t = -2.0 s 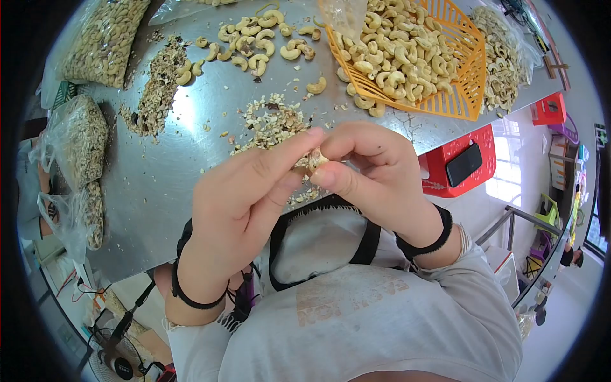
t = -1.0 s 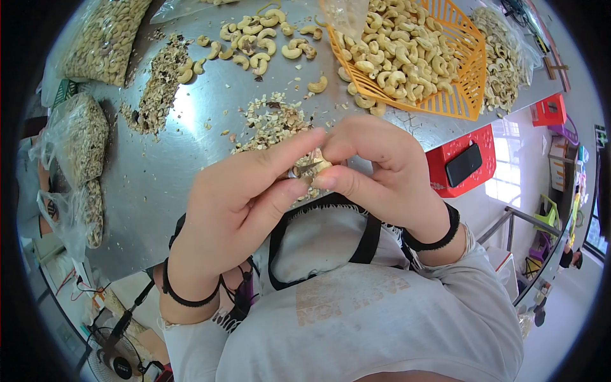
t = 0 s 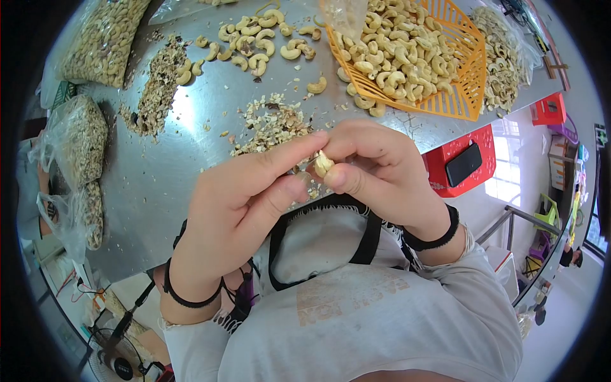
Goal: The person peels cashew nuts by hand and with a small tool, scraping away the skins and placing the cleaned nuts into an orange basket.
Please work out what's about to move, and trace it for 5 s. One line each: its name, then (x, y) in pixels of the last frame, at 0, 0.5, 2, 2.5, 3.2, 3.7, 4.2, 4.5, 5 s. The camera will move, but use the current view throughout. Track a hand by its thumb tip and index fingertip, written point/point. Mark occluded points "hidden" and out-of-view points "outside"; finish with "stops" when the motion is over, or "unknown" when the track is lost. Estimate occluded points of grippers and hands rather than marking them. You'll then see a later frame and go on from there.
small peeling knife with wooden handle: (303, 172) (263, 150) (235, 123) (261, 41) (186, 36) (200, 35) (182, 67) (215, 132) (272, 224)
cashew nut: (323, 164) (519, 79) hidden hidden hidden hidden hidden hidden hidden
left hand: (295, 184)/(315, 140) (265, 161)/(277, 126) (246, 127)/(251, 102) (273, 49)/(279, 25) (192, 39)/(186, 32) (209, 37)/(202, 36) (198, 66)/(196, 65) (235, 140)/(231, 122) (285, 239)/(278, 220)
right hand: (326, 179)/(323, 171) (521, 83)/(504, 77) (503, 84)/(500, 83) (490, 85)/(488, 81) (484, 88)/(477, 82) (486, 91)/(478, 83) (505, 99)/(508, 91) (440, 125)/(444, 108) (309, 197)/(292, 178)

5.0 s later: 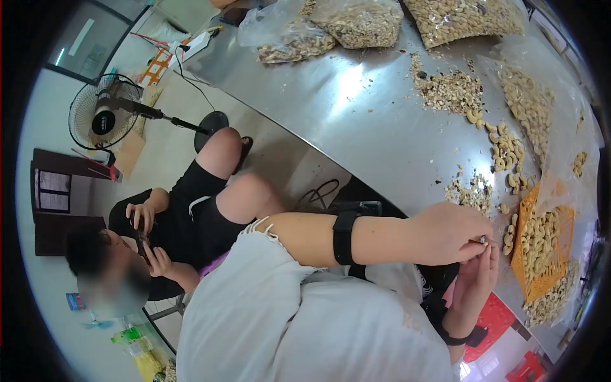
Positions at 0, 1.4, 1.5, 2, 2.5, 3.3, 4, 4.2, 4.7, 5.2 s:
small peeling knife with wooden handle: (481, 240) hidden hidden hidden (445, 267) (445, 255) (470, 227) (475, 228) (483, 226) (484, 216)
cashew nut: hidden hidden hidden hidden hidden (455, 265) (483, 238) (488, 238) (498, 224) (497, 215)
left hand: (477, 252)/(485, 241) (435, 290)/(449, 288) (433, 289)/(448, 285) (430, 279)/(444, 270) (437, 273)/(453, 268) (441, 272)/(461, 261) (465, 238)/(485, 223) (470, 230)/(485, 222) (476, 230)/(496, 215) (480, 219)/(492, 200)
right hand: (490, 248)/(485, 232) (454, 288)/(457, 268) (456, 287)/(458, 265) (451, 278)/(453, 256) (457, 271)/(460, 252) (452, 273)/(467, 251) (477, 249)/(487, 230) (482, 248)/(489, 232) (498, 229)/(497, 215) (503, 217)/(496, 204)

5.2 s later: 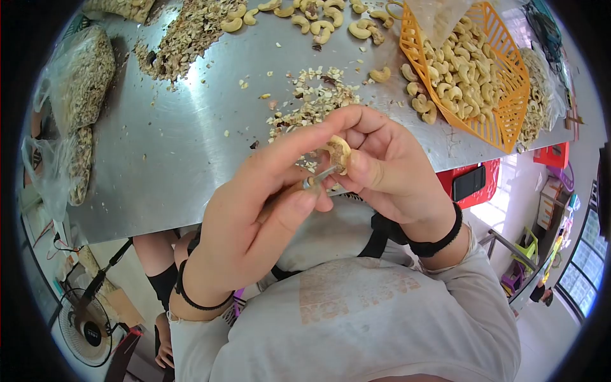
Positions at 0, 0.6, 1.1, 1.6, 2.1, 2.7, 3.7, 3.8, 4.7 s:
small peeling knife with wooden handle: (313, 180) (315, 178) (317, 176) (309, 171) (302, 166) hidden (319, 172) (323, 170) (314, 171)
cashew nut: (339, 153) (345, 153) (344, 149) (338, 153) (339, 138) (341, 147) (344, 140) (344, 141) (336, 144)
left hand: (308, 195)/(313, 129) (312, 189)/(339, 138) (312, 187)/(329, 132) (312, 176)/(331, 129) (303, 177)/(315, 125) (315, 171)/(334, 124) (318, 185)/(335, 126) (314, 180)/(340, 124) (311, 180)/(328, 123)
right hand: (350, 153)/(328, 129) (355, 157)/(343, 133) (354, 152)/(342, 131) (347, 158)/(342, 139) (352, 145)/(342, 129) (343, 154)/(345, 127) (354, 150)/(347, 127) (355, 148)/(348, 125) (352, 136)/(336, 134)

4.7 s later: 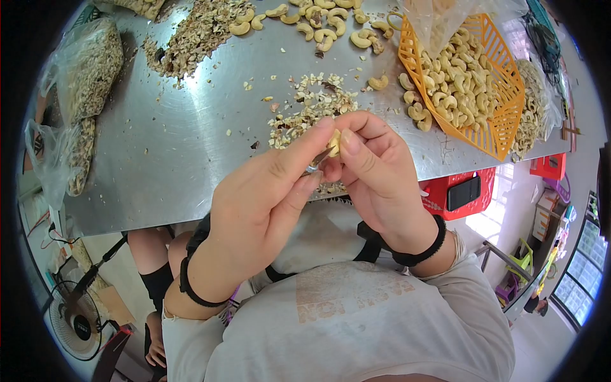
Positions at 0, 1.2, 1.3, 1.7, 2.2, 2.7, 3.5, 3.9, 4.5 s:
cashew nut: (334, 142) (328, 149) (329, 147) (328, 153) (325, 146) (318, 151) (342, 151) (340, 156) (336, 160)
left hand: (309, 177)/(327, 122) (300, 174)/(322, 122) (304, 176)/(324, 124) (306, 176)/(325, 128) (312, 176)/(321, 123) (301, 161)/(318, 112) (315, 184)/(333, 126) (306, 181)/(327, 127) (304, 184)/(323, 131)
right hand: (348, 135)/(334, 134) (342, 136)/(327, 129) (345, 137)/(327, 129) (346, 142)/(328, 130) (344, 141)/(329, 127) (322, 170)/(320, 131) (341, 167)/(340, 133) (346, 176)/(339, 133) (340, 183)/(334, 135)

